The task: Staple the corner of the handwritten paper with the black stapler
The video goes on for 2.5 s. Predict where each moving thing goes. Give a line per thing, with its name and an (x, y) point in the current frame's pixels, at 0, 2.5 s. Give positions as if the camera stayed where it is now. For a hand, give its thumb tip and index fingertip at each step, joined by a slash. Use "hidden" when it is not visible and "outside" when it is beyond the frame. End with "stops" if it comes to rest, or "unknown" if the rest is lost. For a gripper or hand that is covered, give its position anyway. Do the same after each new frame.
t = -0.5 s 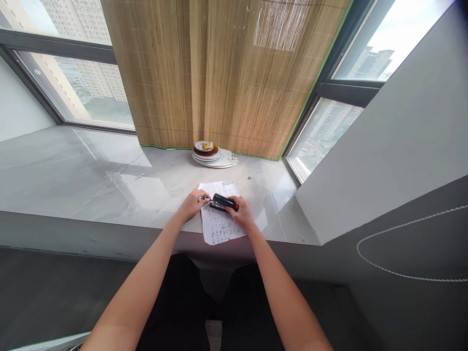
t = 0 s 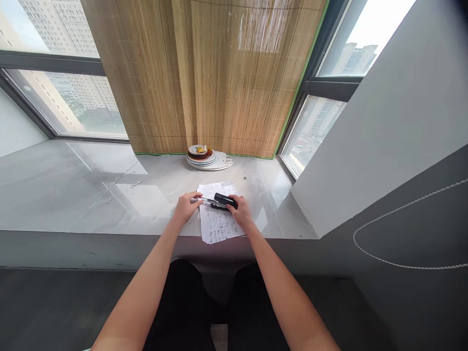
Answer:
left hand: (202, 201)/(204, 197) outside

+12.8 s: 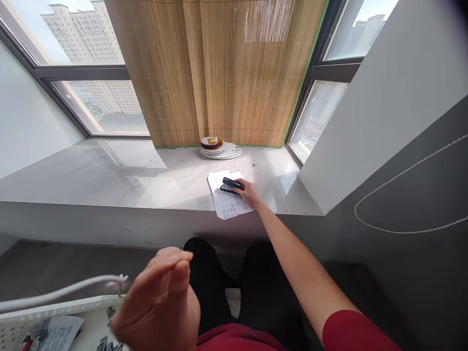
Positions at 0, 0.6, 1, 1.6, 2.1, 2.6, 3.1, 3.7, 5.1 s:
black stapler: (232, 185) (233, 186) (233, 187) (233, 186) (232, 185) (242, 187) (257, 181) (263, 179) (257, 180)
handwritten white paper: (230, 195) (230, 195) (230, 195) (230, 195) (230, 195) (232, 197) (232, 203) (234, 203) (239, 206)
right hand: (232, 188)/(232, 183) (232, 188)/(233, 184) (232, 188)/(233, 183) (232, 188)/(232, 184) (232, 188)/(232, 184) (246, 190)/(245, 184) (260, 183)/(256, 177) (266, 181)/(264, 175) (263, 181)/(255, 174)

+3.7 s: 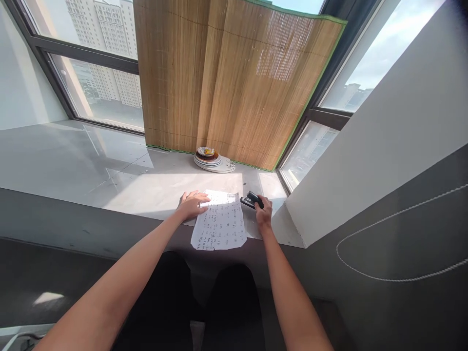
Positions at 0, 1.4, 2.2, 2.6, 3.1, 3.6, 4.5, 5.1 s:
black stapler: (252, 201) (246, 200) (247, 198) (246, 199) (247, 199) (248, 200) (256, 196) (224, 199)
handwritten white paper: (219, 221) (224, 225) (228, 229) (230, 229) (231, 229) (230, 230) (229, 224) (221, 214)
left hand: (207, 208)/(210, 202) (239, 220)/(245, 208) (235, 218)/(241, 208) (236, 219)/(242, 208) (236, 219)/(242, 209) (236, 218)/(240, 208) (158, 192)/(151, 190) (158, 191)/(152, 191)
right hand: (255, 203)/(254, 197) (252, 203)/(246, 194) (250, 202)/(242, 194) (250, 202)/(243, 195) (251, 203)/(243, 195) (251, 204)/(246, 194) (254, 201)/(257, 199) (225, 205)/(225, 200)

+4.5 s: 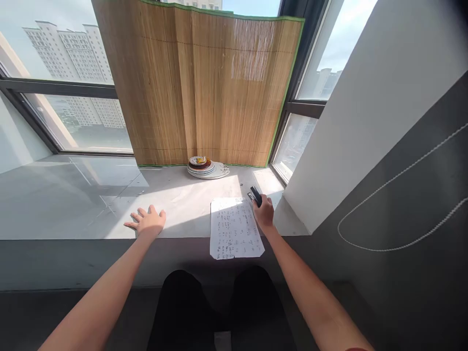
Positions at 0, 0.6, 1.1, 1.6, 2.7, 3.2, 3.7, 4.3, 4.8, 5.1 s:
black stapler: (255, 196) (225, 205) (243, 204) (243, 204) (243, 204) (214, 201) stops
handwritten white paper: (235, 228) (225, 220) (244, 216) (241, 212) (214, 217) stops
left hand: (158, 211)/(151, 210) (158, 210)/(152, 212) (159, 210)/(152, 212) (159, 211)/(152, 211) (159, 210)/(152, 211) (158, 210)/(151, 211) (165, 211)/(169, 209) unknown
right hand: (254, 201)/(257, 198) (227, 211)/(226, 206) (254, 193)/(251, 192) (240, 192)/(238, 187) (216, 193)/(216, 185) (212, 206)/(217, 203) (223, 208)/(218, 200) (227, 206)/(222, 200) (229, 209)/(226, 198) (230, 209)/(226, 199)

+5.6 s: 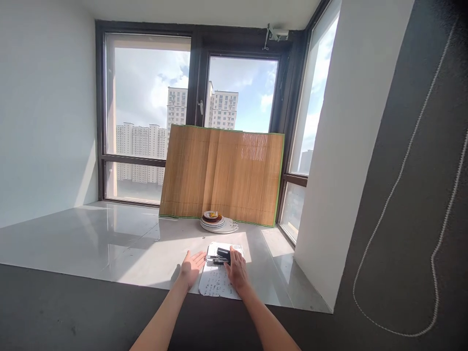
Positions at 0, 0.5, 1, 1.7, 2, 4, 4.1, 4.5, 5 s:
black stapler: (222, 256) (221, 256) (221, 260) (223, 259) (222, 258) (231, 263) stops
left hand: (191, 249)/(205, 249) (196, 251)/(206, 250) (200, 250)/(204, 251) (217, 263)/(215, 262) (221, 270)/(218, 268) (203, 246)/(207, 242) unknown
right hand: (229, 263)/(227, 248) (231, 265)/(220, 254) (224, 267)/(214, 263) (225, 266)/(221, 258) (219, 270)/(215, 269) (251, 261)/(249, 260) stops

